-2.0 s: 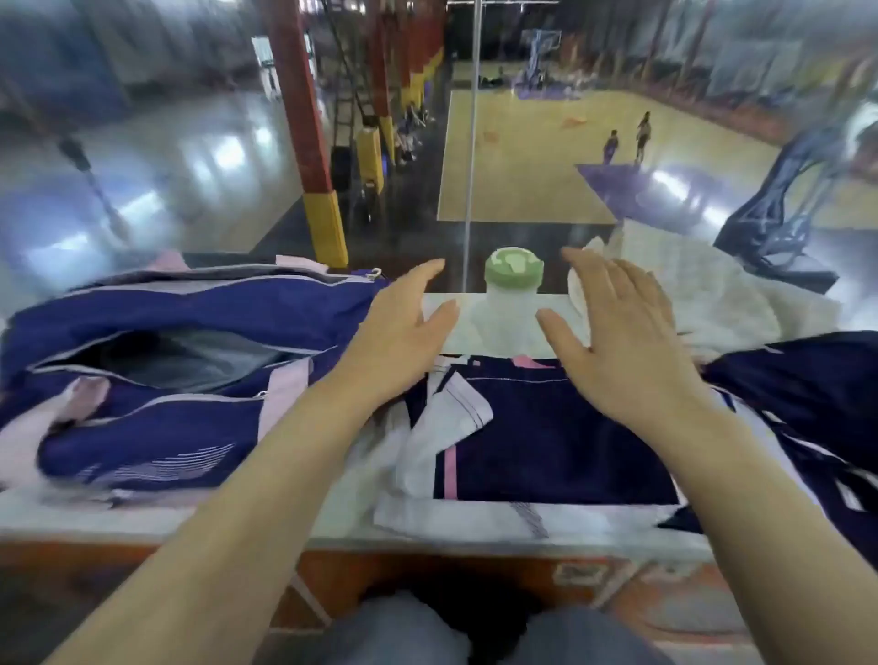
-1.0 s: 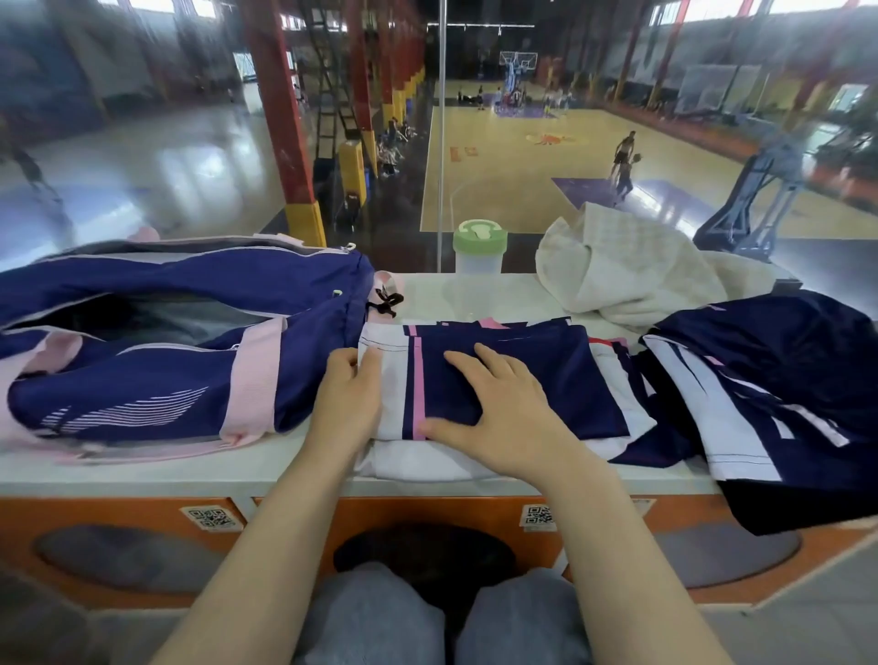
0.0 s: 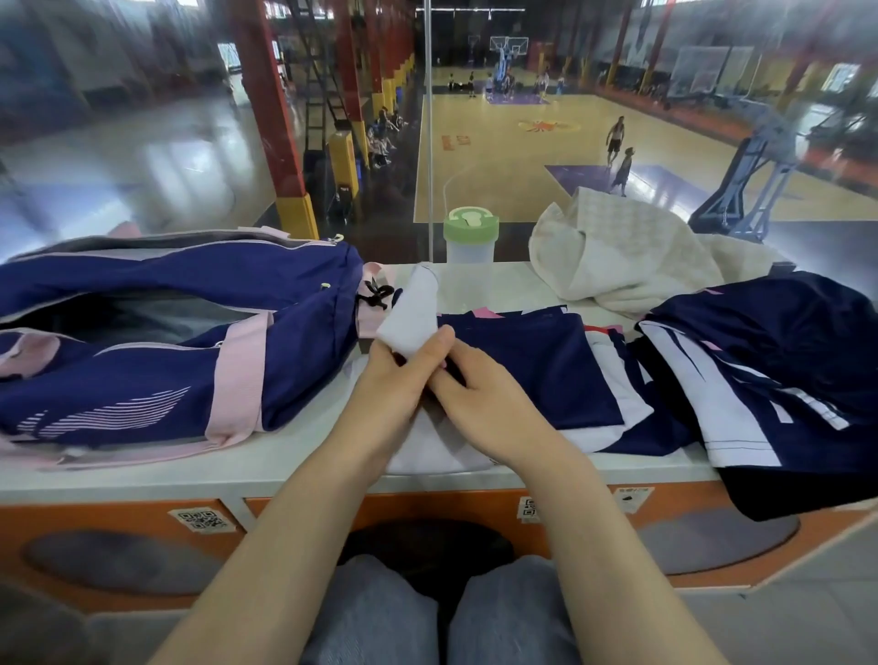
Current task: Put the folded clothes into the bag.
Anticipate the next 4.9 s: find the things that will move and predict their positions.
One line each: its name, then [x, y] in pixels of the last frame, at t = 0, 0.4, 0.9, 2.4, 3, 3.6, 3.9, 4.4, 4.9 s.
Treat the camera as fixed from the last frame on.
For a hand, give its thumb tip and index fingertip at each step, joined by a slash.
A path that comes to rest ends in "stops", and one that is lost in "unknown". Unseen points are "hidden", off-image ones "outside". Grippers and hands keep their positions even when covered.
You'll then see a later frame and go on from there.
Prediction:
navy shorts with pink stripe and white hem: [514, 359] [483, 353] [553, 348] [564, 349] [517, 323] [353, 290] [357, 295] [271, 287] [184, 311]
blue duffel bag with pink straps: [176, 350] [176, 350] [176, 350] [176, 350] [176, 350] [176, 350] [148, 347] [120, 360] [120, 360]
left hand: [453, 324]/[428, 322] [399, 340]/[408, 320] [567, 309]/[584, 303] [555, 349]/[545, 311] [496, 340]/[469, 285] [343, 311]/[328, 273] [233, 371]/[232, 374] [200, 308]/[235, 321] [194, 306]/[222, 299]
right hand: [427, 358]/[423, 373] [530, 350]/[534, 332] [590, 349]/[566, 331] [574, 360]/[586, 331] [608, 322]/[678, 278] [377, 302]/[383, 281] [371, 296]/[368, 286] [294, 287]/[301, 272] [219, 289]/[218, 296]

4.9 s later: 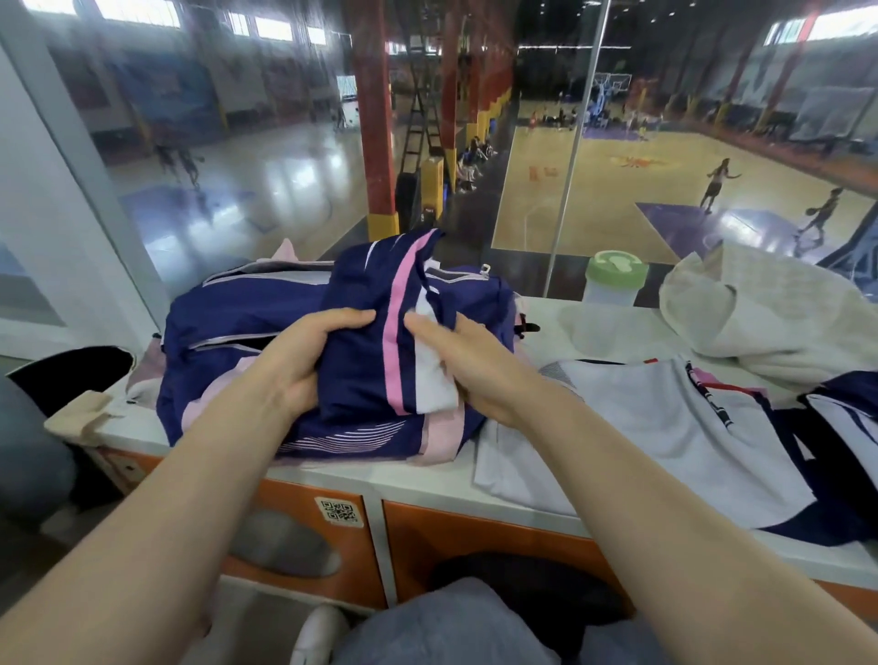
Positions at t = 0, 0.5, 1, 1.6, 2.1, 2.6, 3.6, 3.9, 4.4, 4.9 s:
navy shorts with pink stripe and white hem: [384, 329] [341, 375] [355, 393] [411, 321] [416, 355] [428, 377] [432, 314] [429, 315] [419, 346] [419, 346]
blue duffel bag with pink straps: [316, 363] [328, 368] [329, 367] [332, 355] [330, 364] [335, 362] [341, 360] [347, 361] stops
left hand: [379, 323]/[397, 318] [347, 366]/[360, 366] [359, 382]/[361, 360] [397, 286]/[410, 295] [406, 337]/[389, 306] [462, 341]/[436, 367] [465, 351]/[464, 323] [471, 343]/[462, 310] [445, 349]/[461, 317] [635, 428]/[624, 383]
right hand: [405, 311]/[396, 316] [427, 359]/[441, 317] [461, 302]/[455, 289] [442, 278]/[439, 243] [460, 335]/[454, 336] [461, 360]/[483, 366] [471, 342]/[443, 265] [470, 332]/[446, 267] [505, 325]/[481, 286] [677, 412]/[666, 366]

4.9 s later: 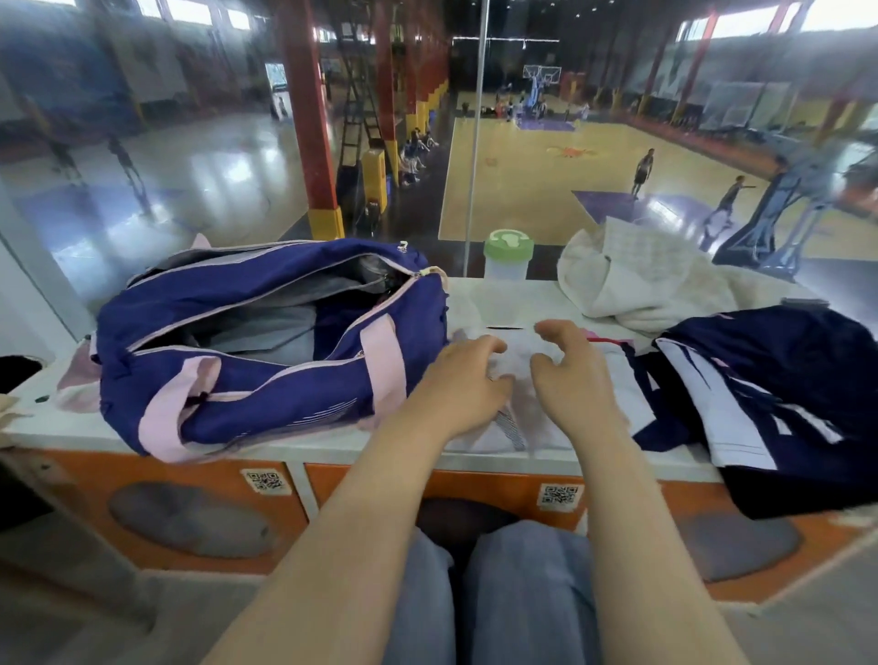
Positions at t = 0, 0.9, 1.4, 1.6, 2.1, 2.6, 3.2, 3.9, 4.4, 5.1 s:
white jersey: [528, 391] [540, 394] [538, 389] [539, 386] [531, 357] [605, 366] [580, 383] [583, 363] [578, 351] [450, 303]
left hand: [510, 373]/[505, 339] [433, 358]/[452, 355] [427, 356]/[439, 351] [423, 350]/[442, 342] [433, 346]/[439, 324] [604, 350]/[609, 314] [549, 344]/[541, 318] [585, 351]/[572, 329] [571, 344]/[544, 305] [428, 301]/[419, 261]
right hand: [543, 358]/[536, 322] [445, 442]/[451, 378] [433, 432]/[432, 418] [458, 385]/[450, 386] [554, 359]/[540, 341] [628, 377]/[652, 352] [619, 384]/[611, 363] [597, 382]/[618, 367] [616, 361]/[644, 340] [467, 289]/[464, 287]

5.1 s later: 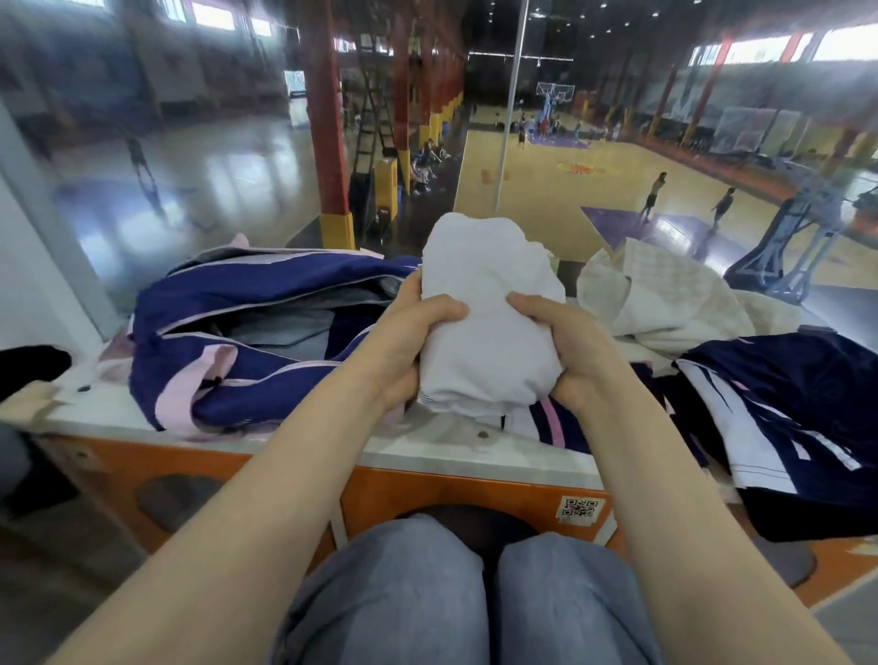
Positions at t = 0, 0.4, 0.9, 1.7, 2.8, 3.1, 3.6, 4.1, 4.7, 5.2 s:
white jersey: [487, 315] [378, 312] [305, 364] [280, 354] [294, 321] [280, 325] [278, 328] [279, 336] stops
navy jersey with pink collar: [562, 418] [562, 418] [562, 418] [562, 418] [562, 418] [562, 418] [562, 418] [562, 418] [562, 418] [577, 398]
blue duffel bag with pink straps: [268, 343] [268, 343] [306, 352] [305, 344] [295, 347] stops
left hand: [466, 313]/[456, 274] [296, 316]/[303, 296] [242, 389]/[247, 409] [257, 265]/[275, 246] [320, 346]/[326, 301] [315, 348]/[309, 315] [322, 346]/[315, 310] [434, 356]/[438, 317] [525, 401]/[506, 373] [527, 405]/[496, 363]
right hand: [503, 302]/[498, 300] [398, 290]/[401, 274] [331, 348]/[331, 354] [310, 330]/[301, 332] [324, 337]/[345, 304] [330, 353]/[338, 329] [334, 342]/[342, 324] [471, 366]/[467, 343] [608, 436]/[615, 424] [614, 432]/[657, 418]

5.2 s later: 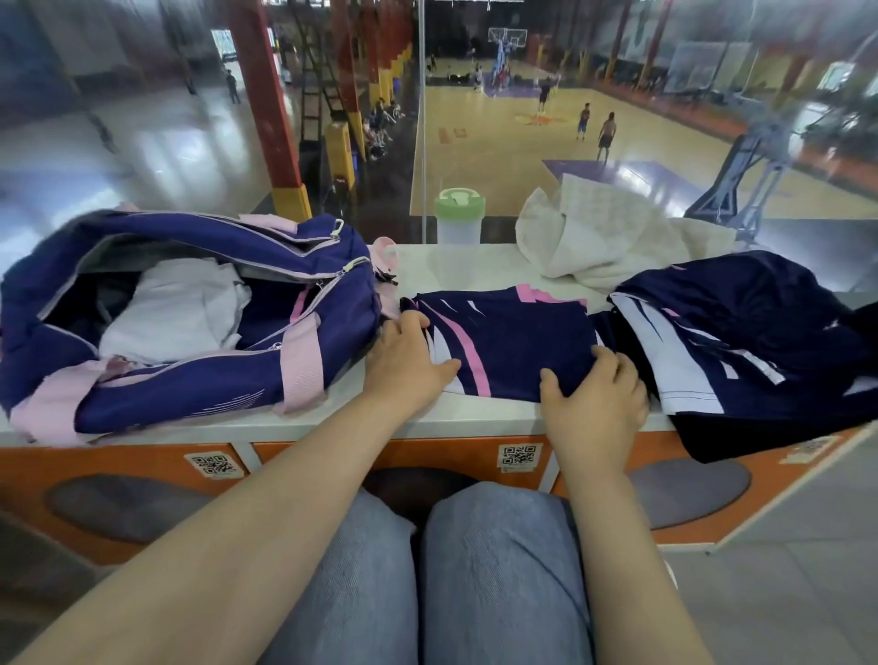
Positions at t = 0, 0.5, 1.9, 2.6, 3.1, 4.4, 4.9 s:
navy jersey with pink collar: [508, 343] [503, 343] [458, 345] [457, 346] [445, 341] [211, 313] [151, 338]
blue duffel bag with pink straps: [192, 326] [192, 326] [192, 326] [192, 326] [192, 326] [203, 326] [218, 327]
left hand: [458, 357]/[424, 317] [450, 341]/[387, 299] [438, 290]/[430, 310] [434, 313]/[410, 309] [397, 297]/[398, 293] [67, 336]/[70, 338] [57, 328]/[35, 374]
right hand: [548, 375]/[591, 354] [538, 369]/[583, 341] [480, 329]/[485, 319] [498, 322]/[524, 305] [464, 327]/[469, 326] [203, 280]/[216, 279] [151, 304]/[166, 303]

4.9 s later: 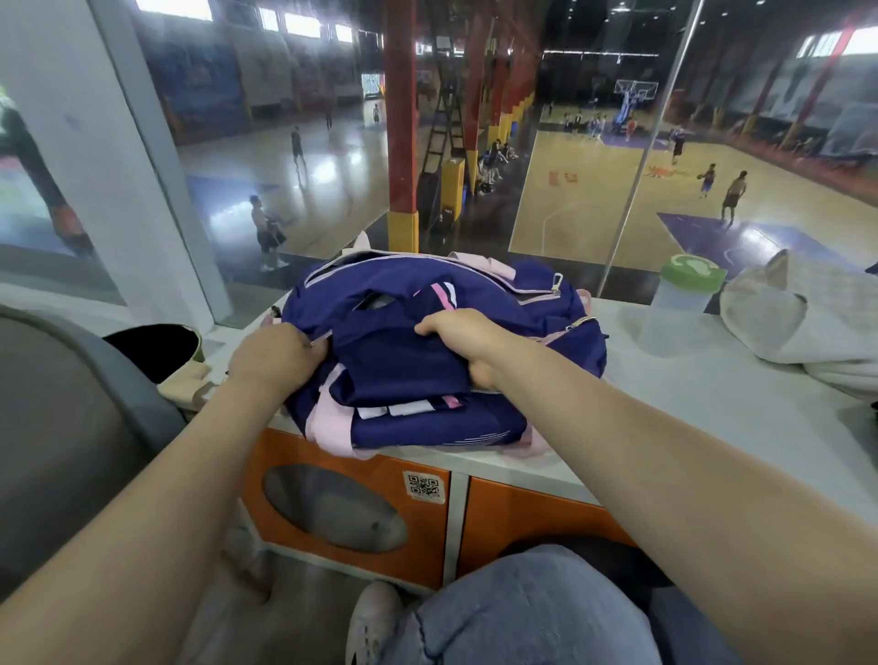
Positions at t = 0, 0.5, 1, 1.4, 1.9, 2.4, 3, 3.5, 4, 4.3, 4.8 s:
navy jersey with pink collar: [398, 357] [395, 354] [374, 337] [364, 293] [325, 300] [310, 302] [312, 298] [307, 301] [329, 311] stops
blue duffel bag with pink straps: [439, 354] [432, 353] [419, 343] [422, 345] [414, 334] [413, 336] [413, 337] [409, 335] [410, 336] [410, 344] [410, 344]
left hand: [327, 334]/[303, 369] [318, 352]/[318, 319] [308, 310]/[326, 296] [313, 323]/[329, 296] [286, 319]/[299, 277] [284, 326]/[292, 264] [291, 327]/[297, 269] [279, 305]/[282, 258] [291, 314]/[298, 272] [334, 331]/[339, 283] [548, 384]/[549, 325]
right hand: [417, 330]/[417, 328] [421, 338]/[420, 335] [365, 326]/[355, 312] [400, 275]/[389, 271] [342, 302]/[353, 299] [338, 306]/[349, 287] [305, 347]/[296, 326] [318, 329]/[326, 295] [328, 321]/[339, 302] [389, 346]/[394, 320] [610, 392]/[599, 363]

